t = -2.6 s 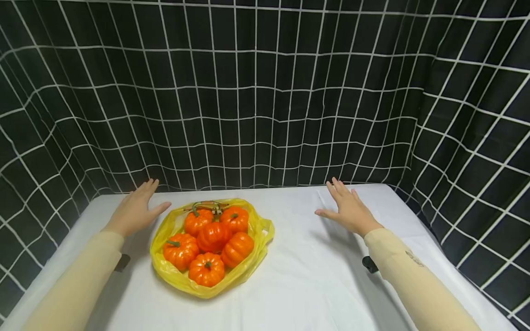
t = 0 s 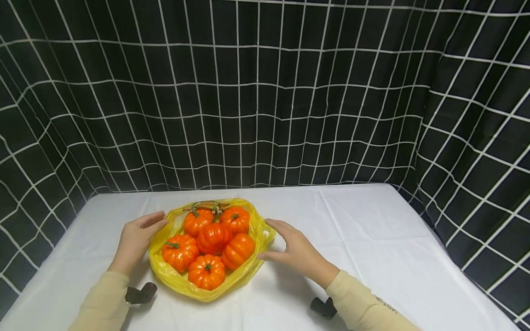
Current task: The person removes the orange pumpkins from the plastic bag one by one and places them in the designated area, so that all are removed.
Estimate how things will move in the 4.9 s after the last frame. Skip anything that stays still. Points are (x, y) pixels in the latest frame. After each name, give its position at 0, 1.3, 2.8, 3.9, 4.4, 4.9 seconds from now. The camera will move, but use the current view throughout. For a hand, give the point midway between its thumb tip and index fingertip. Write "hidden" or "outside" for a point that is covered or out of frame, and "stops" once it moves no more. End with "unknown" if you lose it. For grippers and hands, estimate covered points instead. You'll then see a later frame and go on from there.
small orange pumpkin: (238, 251) (238, 251) (241, 246) (247, 234) (248, 233) (253, 230)
right hand: (273, 230) (253, 236) (252, 237) (258, 224) (260, 223) (266, 219)

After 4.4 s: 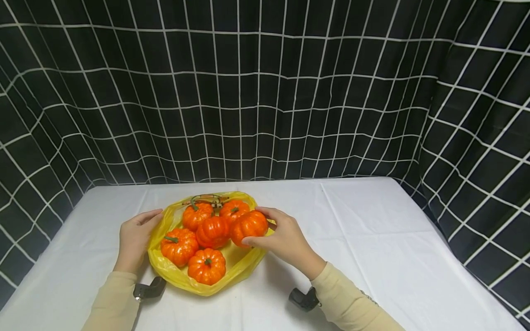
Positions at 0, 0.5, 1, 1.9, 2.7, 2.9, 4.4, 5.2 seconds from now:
small orange pumpkin: (249, 228) (254, 225) (268, 220) (285, 217) (298, 216) (301, 217) (309, 222) (313, 220)
right hand: (262, 218) (267, 214) (281, 210) (297, 208) (309, 206) (312, 207) (320, 212) (325, 202)

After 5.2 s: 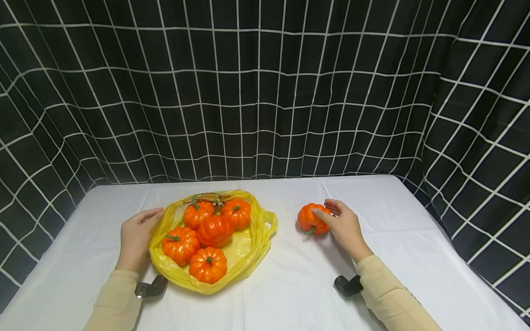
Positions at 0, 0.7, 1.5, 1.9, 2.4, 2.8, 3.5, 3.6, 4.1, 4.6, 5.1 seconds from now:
right hand: (326, 201) (325, 202) (328, 202) (331, 199) (328, 200) (328, 204) (332, 199) (331, 199) (302, 206) (275, 209) (257, 212)

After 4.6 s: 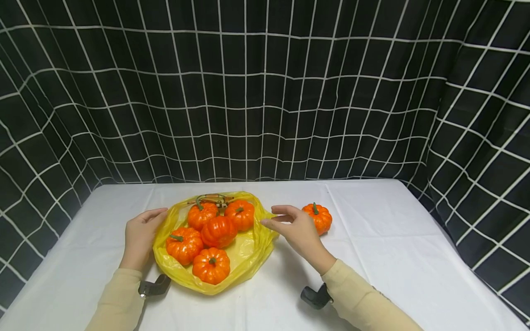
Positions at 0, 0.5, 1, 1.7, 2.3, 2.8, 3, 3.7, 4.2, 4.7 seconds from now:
small orange pumpkin: (219, 232) (219, 232) (219, 232) (219, 233) (219, 233) (224, 231) (231, 225) (249, 226) (268, 223) (289, 219)
right hand: (278, 211) (261, 213) (249, 218) (240, 219) (237, 219) (241, 220) (251, 215) (267, 216) (282, 213) (304, 209)

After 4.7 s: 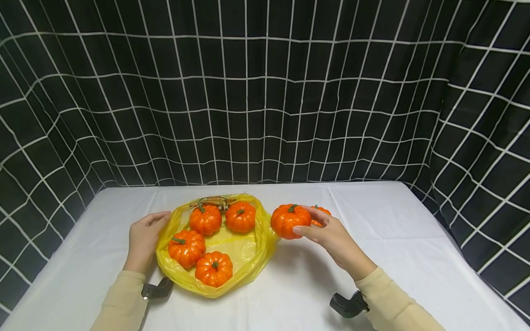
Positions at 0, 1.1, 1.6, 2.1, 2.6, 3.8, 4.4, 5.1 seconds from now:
small orange pumpkin: (291, 222) (334, 210) (349, 208) (355, 210) (356, 213) (356, 218) stops
right hand: (305, 211) (346, 202) (358, 202) (364, 203) (364, 206) (364, 212) (368, 210) (333, 209)

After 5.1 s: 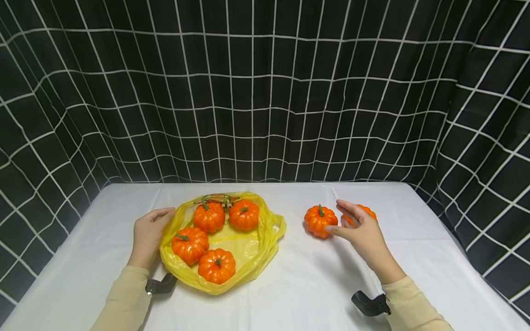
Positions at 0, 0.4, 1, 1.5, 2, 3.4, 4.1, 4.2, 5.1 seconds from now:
small orange pumpkin: (217, 266) (217, 266) (217, 266) (217, 266) (217, 266) (251, 235) (315, 220) (322, 219) (387, 212)
right hand: (337, 209) (298, 215) (256, 228) (240, 241) (234, 251) (265, 225) (325, 210) (331, 209) (392, 201)

